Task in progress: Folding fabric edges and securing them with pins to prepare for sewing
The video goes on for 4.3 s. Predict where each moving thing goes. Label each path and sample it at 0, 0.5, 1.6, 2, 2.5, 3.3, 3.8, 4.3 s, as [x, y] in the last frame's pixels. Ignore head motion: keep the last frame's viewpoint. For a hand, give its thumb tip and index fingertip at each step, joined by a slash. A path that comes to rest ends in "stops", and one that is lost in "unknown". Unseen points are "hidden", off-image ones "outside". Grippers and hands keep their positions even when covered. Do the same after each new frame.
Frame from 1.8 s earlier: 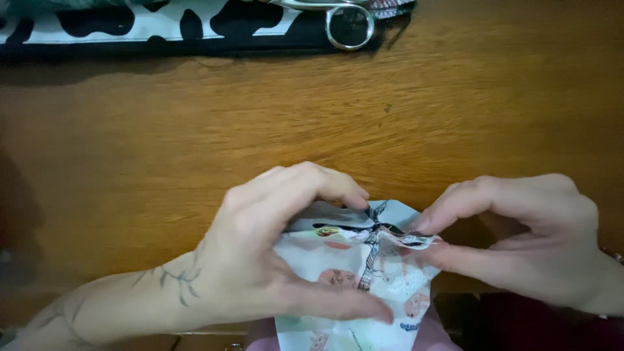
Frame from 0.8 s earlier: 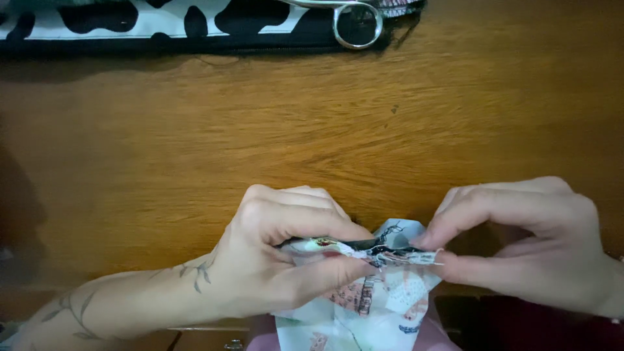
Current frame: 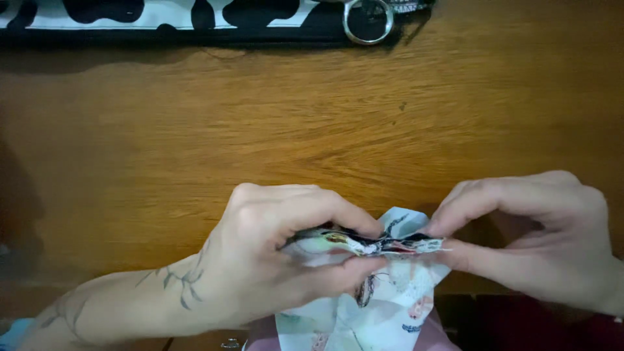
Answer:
white patterned fabric piece: [359, 291] [354, 281] [359, 277] [363, 282] [363, 289] [343, 289] [341, 267] [339, 263]
left hand: [387, 271]/[377, 229] [365, 281]/[360, 240] [344, 235]/[353, 193] [350, 228]/[274, 226] [296, 218]/[356, 242] [309, 230]/[290, 225] [288, 217]/[273, 219] [320, 224]/[298, 201]
right hand: [427, 258]/[430, 231] [418, 260]/[439, 231] [419, 224]/[427, 211] [427, 220]/[426, 203] [436, 228]/[426, 206] [411, 242]/[458, 238] [417, 216]/[418, 185] [400, 220]/[418, 209]

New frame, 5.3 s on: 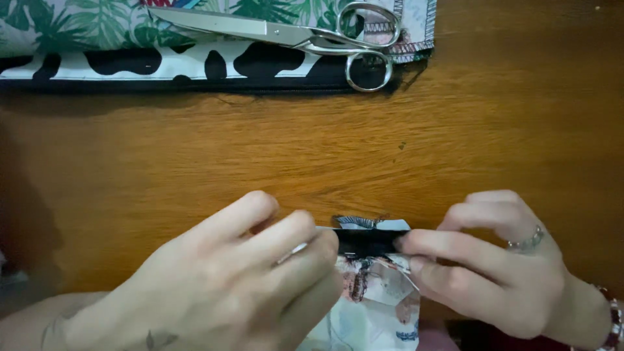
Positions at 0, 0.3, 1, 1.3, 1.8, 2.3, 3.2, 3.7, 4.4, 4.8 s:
white patterned fabric piece: [363, 292] [359, 292] [345, 285] [346, 282] [355, 282] [356, 283] [349, 300] [347, 299] [349, 301] [344, 304]
left hand: [338, 276]/[307, 272] [316, 304]/[344, 272] [310, 246]/[308, 223] [297, 231]/[304, 238] [313, 279]/[320, 252] [294, 248]/[319, 256] [365, 287]/[348, 240] [356, 265]/[362, 236] [363, 277]/[360, 259] [355, 280]/[361, 259]
right hand: [415, 270]/[426, 262] [406, 275]/[438, 282] [429, 255]/[430, 235] [423, 251]/[429, 242] [447, 271]/[444, 273] [429, 256]/[436, 244] [422, 271]/[412, 260] [415, 268]/[406, 248] [416, 275]/[410, 258] [396, 297]/[394, 225]

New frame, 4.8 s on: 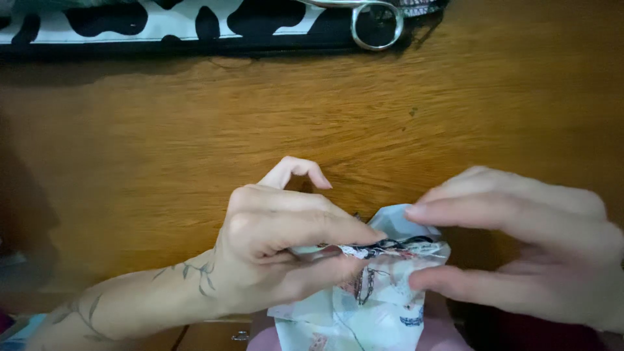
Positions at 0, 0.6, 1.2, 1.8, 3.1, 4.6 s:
white patterned fabric piece: [356, 291] [346, 302] [356, 303] [364, 312] [352, 290] [356, 294]
left hand: [368, 265]/[374, 243] [370, 262]/[373, 214] [341, 259]/[360, 231] [406, 252]/[409, 236] [391, 251]/[389, 227] [389, 251]/[387, 230]
right hand: [411, 283]/[410, 207] [401, 248]/[393, 229] [414, 245]/[411, 227] [405, 245]/[407, 230] [435, 251]/[412, 235] [431, 240]/[426, 230]

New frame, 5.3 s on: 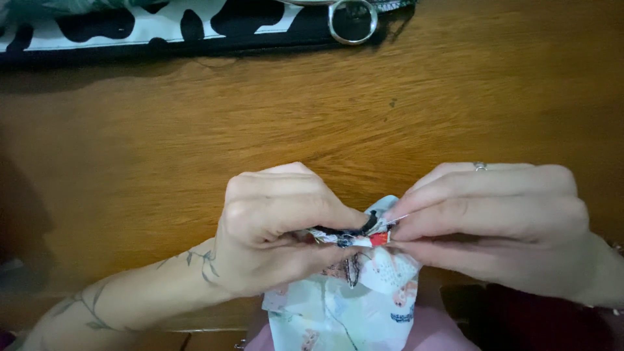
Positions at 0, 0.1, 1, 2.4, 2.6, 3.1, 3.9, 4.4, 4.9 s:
white patterned fabric piece: [343, 288] [344, 289] [340, 297] [344, 293] [348, 293] [346, 287] [348, 279] [342, 271] [341, 276]
thin metal sewing pin: hidden hidden hidden [453, 145] [453, 145] [453, 145] [412, 189] [388, 214] [379, 221]
left hand: [364, 250]/[363, 226] [362, 248]/[363, 228] [370, 253]/[368, 233] [372, 251]/[371, 226] [378, 245]/[375, 221] [371, 239]/[362, 219] [371, 235]/[361, 217] [367, 231]/[351, 216] [361, 242]/[353, 229]
right hand: [391, 255]/[394, 239] [392, 257]/[393, 237] [399, 235]/[409, 230] [385, 260]/[372, 213] [391, 235]/[383, 216] [469, 148]/[486, 84] [437, 215]/[436, 203] [406, 247]/[433, 229] [391, 249]/[401, 236]

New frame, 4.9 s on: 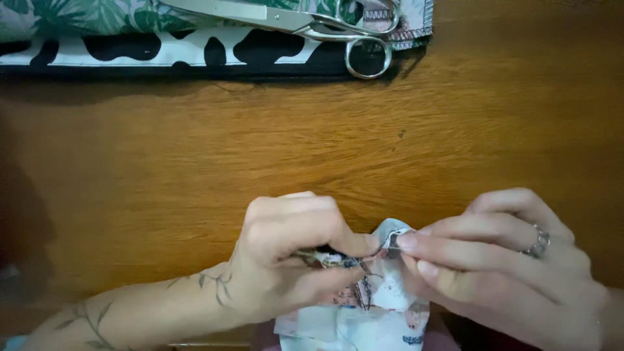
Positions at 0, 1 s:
left hand: [374, 267]/[366, 254] [376, 272]/[379, 271]

